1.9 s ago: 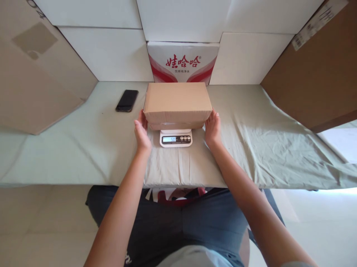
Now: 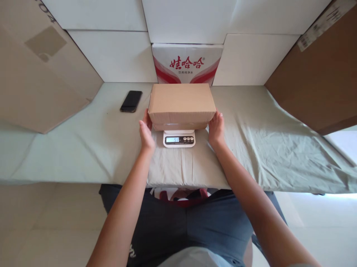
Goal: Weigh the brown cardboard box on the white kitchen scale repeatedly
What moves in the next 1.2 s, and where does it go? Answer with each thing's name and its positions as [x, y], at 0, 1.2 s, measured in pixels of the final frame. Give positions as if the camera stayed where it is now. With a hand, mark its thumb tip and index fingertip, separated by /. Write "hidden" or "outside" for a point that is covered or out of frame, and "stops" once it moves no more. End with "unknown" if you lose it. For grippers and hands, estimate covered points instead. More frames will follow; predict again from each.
right hand: [220, 112]/[211, 106] [218, 114]/[203, 107]

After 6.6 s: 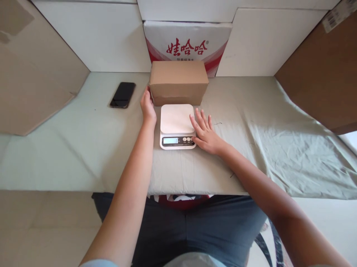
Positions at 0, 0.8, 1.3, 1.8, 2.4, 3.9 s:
brown cardboard box: [178, 82] [179, 82] [179, 80] [179, 83] [180, 100] [180, 102]
left hand: [147, 89]/[150, 85] [149, 88]/[156, 88] [148, 86]/[155, 88] [133, 103]/[149, 94] [139, 120]/[150, 109] [137, 119]/[151, 108]
right hand: [192, 137]/[190, 114] [212, 85]/[200, 81] [208, 88]/[200, 83] [223, 98]/[212, 80] [217, 118]/[209, 101] [214, 119]/[210, 102]

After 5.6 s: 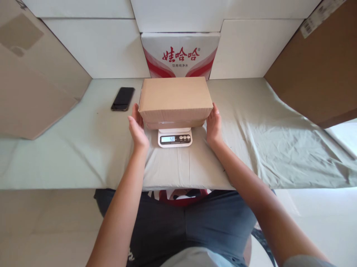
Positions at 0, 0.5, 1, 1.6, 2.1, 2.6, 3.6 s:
left hand: [123, 117]/[136, 103] [123, 118]/[138, 104] [123, 119]/[139, 104] [126, 117]/[141, 104] [127, 116]/[142, 104] [127, 116]/[143, 105] [133, 118]/[148, 110]
right hand: [217, 111]/[212, 101] [216, 110]/[209, 101] [215, 110]/[209, 101] [214, 110]/[207, 102] [214, 110]/[208, 101] [214, 111]/[208, 101] [213, 112]/[202, 101]

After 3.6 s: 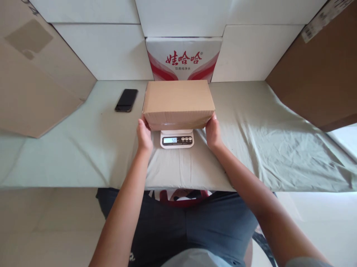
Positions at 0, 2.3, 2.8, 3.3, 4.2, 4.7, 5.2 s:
brown cardboard box: [178, 105] [176, 88] [175, 88] [175, 87] [178, 104] stops
left hand: [137, 119]/[152, 112] [143, 88]/[158, 91] [139, 90]/[154, 90] [142, 86]/[157, 88] [133, 119]/[153, 111] stops
right hand: [215, 114]/[204, 103] [201, 88]/[194, 85] unknown

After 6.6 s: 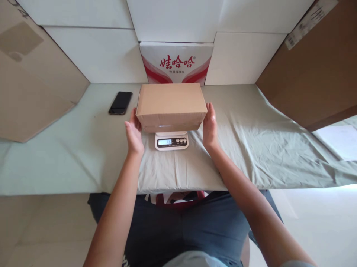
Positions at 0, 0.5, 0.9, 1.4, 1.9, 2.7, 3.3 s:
right hand: [213, 116]/[210, 102] [217, 113]/[211, 104] stops

